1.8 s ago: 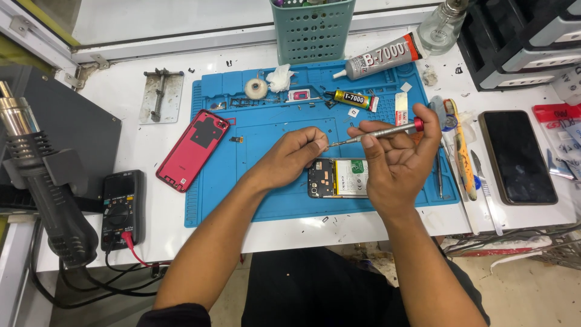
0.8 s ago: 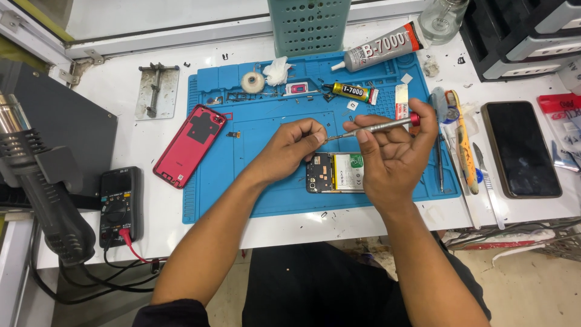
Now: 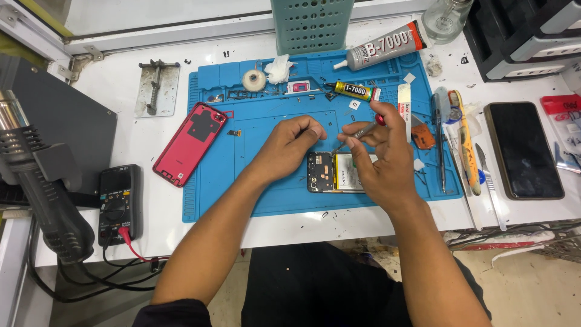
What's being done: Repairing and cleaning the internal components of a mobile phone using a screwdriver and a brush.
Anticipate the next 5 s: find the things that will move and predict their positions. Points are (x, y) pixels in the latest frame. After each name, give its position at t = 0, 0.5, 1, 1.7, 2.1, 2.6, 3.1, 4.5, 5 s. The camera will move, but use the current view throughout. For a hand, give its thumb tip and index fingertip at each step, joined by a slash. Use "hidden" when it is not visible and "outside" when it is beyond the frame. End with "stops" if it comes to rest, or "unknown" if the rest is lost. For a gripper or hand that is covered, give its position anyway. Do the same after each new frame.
silver screwdriver with red cap: (360, 134) (358, 134) (356, 135) (354, 129) (345, 126) (350, 128) (365, 126) (375, 125) (357, 136)
left hand: (317, 126)/(326, 139) (318, 125)/(325, 141) (317, 124)/(325, 140) (318, 124)/(326, 140) (318, 124)/(324, 141) (319, 126)/(326, 141) (329, 151)/(332, 147) (331, 140)/(334, 149) (313, 119)/(327, 128)
right hand: (352, 142)/(373, 104) (351, 142)/(370, 106) (350, 143)/(366, 108) (331, 137)/(350, 105) (339, 136)/(338, 100) (337, 137)/(352, 101) (354, 131)/(380, 93) (364, 128)/(404, 93) (344, 144)/(372, 103)

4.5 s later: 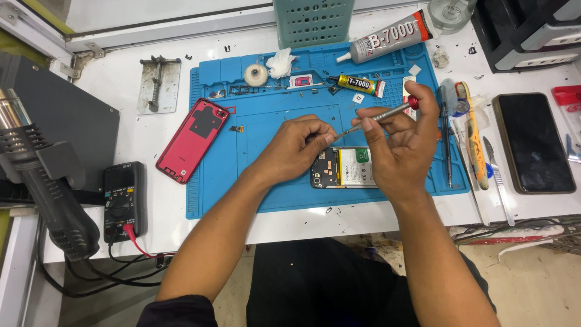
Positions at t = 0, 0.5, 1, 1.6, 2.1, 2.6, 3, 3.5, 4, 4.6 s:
silver screwdriver with red cap: (378, 118) (360, 130) (348, 139) (332, 151) (329, 152) (323, 158) (321, 156) (319, 157) (321, 158) (332, 145)
left hand: (333, 134)/(336, 143) (315, 113)/(329, 122) (307, 109)/(322, 112) stops
right hand: (367, 121)/(408, 84) (346, 137)/(375, 95) (339, 146)/(356, 109) (326, 161)/(329, 123) (323, 164)/(325, 124) (317, 170)/(313, 134) (316, 164)/(310, 133) (306, 173)/(308, 133) (310, 172)/(313, 134) (325, 153)/(333, 115)

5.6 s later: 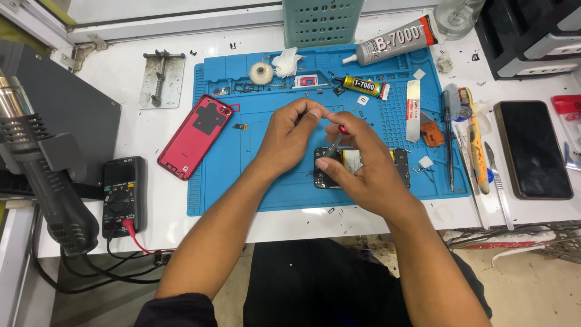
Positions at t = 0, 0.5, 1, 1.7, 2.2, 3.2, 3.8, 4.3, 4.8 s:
silver screwdriver with red cap: (333, 147) (332, 148) (334, 145) (349, 135) (341, 139) (341, 135) (425, 120) (484, 125) (486, 147)
opened phone with exposed battery: (358, 166) (358, 166) (358, 166) (358, 166) (358, 166) (358, 166) (358, 166) (398, 167) (414, 166)
left hand: (317, 107)/(333, 112) (317, 108)/(332, 112) (317, 108)/(332, 112) (317, 107)/(332, 112) (317, 107)/(333, 112) (318, 109)/(333, 112) (339, 161)/(343, 136) (340, 164)/(341, 142) (349, 194)/(349, 146)
right hand: (321, 159)/(329, 114) (323, 158)/(328, 112) (330, 155)/(331, 114) (339, 144)/(352, 104) (329, 147)/(337, 112) (330, 147)/(334, 109) (415, 115)/(462, 79) (480, 114)/(557, 84) (478, 154)/(485, 129)

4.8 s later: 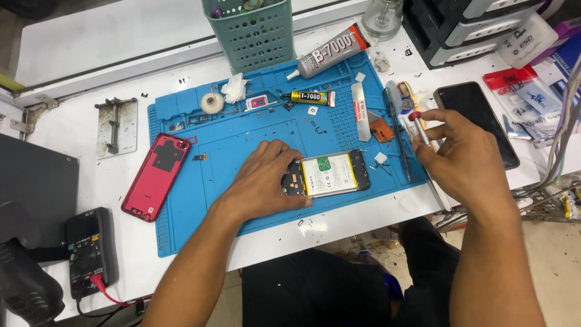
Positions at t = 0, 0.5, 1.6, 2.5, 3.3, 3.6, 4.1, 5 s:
silver screwdriver with red cap: (423, 136) (411, 145) (394, 137) (396, 132) (376, 155) (375, 158) (362, 163) (396, 130)
opened phone with exposed battery: (325, 175) (332, 172) (321, 172) (323, 171) (314, 178) (319, 180) (311, 181) (316, 171)
left hand: (311, 205)/(303, 158) (310, 202)/(301, 156) (306, 194)/(308, 147) (307, 194)/(304, 148) (318, 190)/(303, 160) (320, 193)/(306, 162) (321, 193)/(311, 159) (334, 197)/(316, 144)
right hand: (417, 144)/(419, 120) (406, 150)/(406, 130) (391, 145)/(393, 130) (392, 138)/(401, 109) (373, 160)/(381, 128) (372, 164)/(375, 133) (355, 171)/(358, 141) (391, 138)/(391, 116)

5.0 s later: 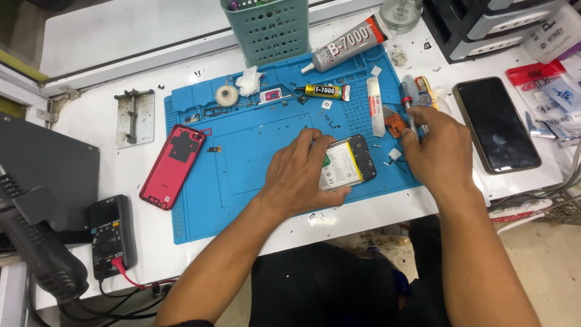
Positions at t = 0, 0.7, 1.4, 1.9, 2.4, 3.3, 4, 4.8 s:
silver screwdriver with red cap: (413, 125) (400, 132) stops
opened phone with exposed battery: (334, 165) (318, 150) (316, 148) (321, 154) (317, 165) (317, 172) (306, 166) (310, 182)
yellow-orange toothbrush: (429, 94) (429, 94) (443, 121) (473, 60) outside (450, 0) (481, 18) (394, 204)
left hand: (347, 191)/(331, 139) (340, 169)/(306, 120) (340, 168)/(305, 120) (343, 177)/(319, 127) (339, 191)/(320, 135) (338, 200)/(325, 143) (329, 194)/(307, 134) (332, 209)/(320, 149)
right hand: (408, 133)/(408, 111) (418, 131)/(412, 120) (445, 132)/(449, 145) (468, 82)/(480, 59) (455, 3)/outside (457, 16)/(455, 19) (472, 29)/outside (421, 234)/(411, 204)

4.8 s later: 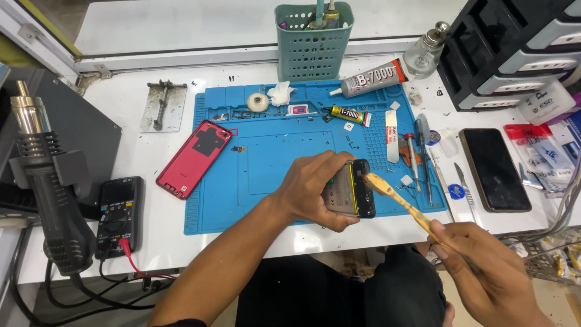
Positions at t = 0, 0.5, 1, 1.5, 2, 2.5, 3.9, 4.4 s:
opened phone with exposed battery: (341, 190) (342, 188) (336, 178) (345, 185) (338, 176) (313, 185) (336, 171) (338, 174)
yellow-orange toothbrush: (420, 219) (418, 217) (413, 228) (410, 211) (421, 244) (419, 257) (387, 213) (396, 219)
left hand: (358, 218)/(356, 161) (356, 216)/(354, 161) (355, 204)/(344, 150) (361, 209)/(352, 158) (356, 197)/(339, 150) (324, 216)/(325, 161) (353, 194)/(337, 146) (350, 198)/(340, 146)
right hand: (442, 250)/(434, 221) (436, 251)/(430, 220) (429, 262)/(426, 240) (425, 247)/(421, 219) (430, 281)/(434, 256) (436, 266)/(405, 279) (399, 246)/(396, 220) (402, 249)/(405, 223)

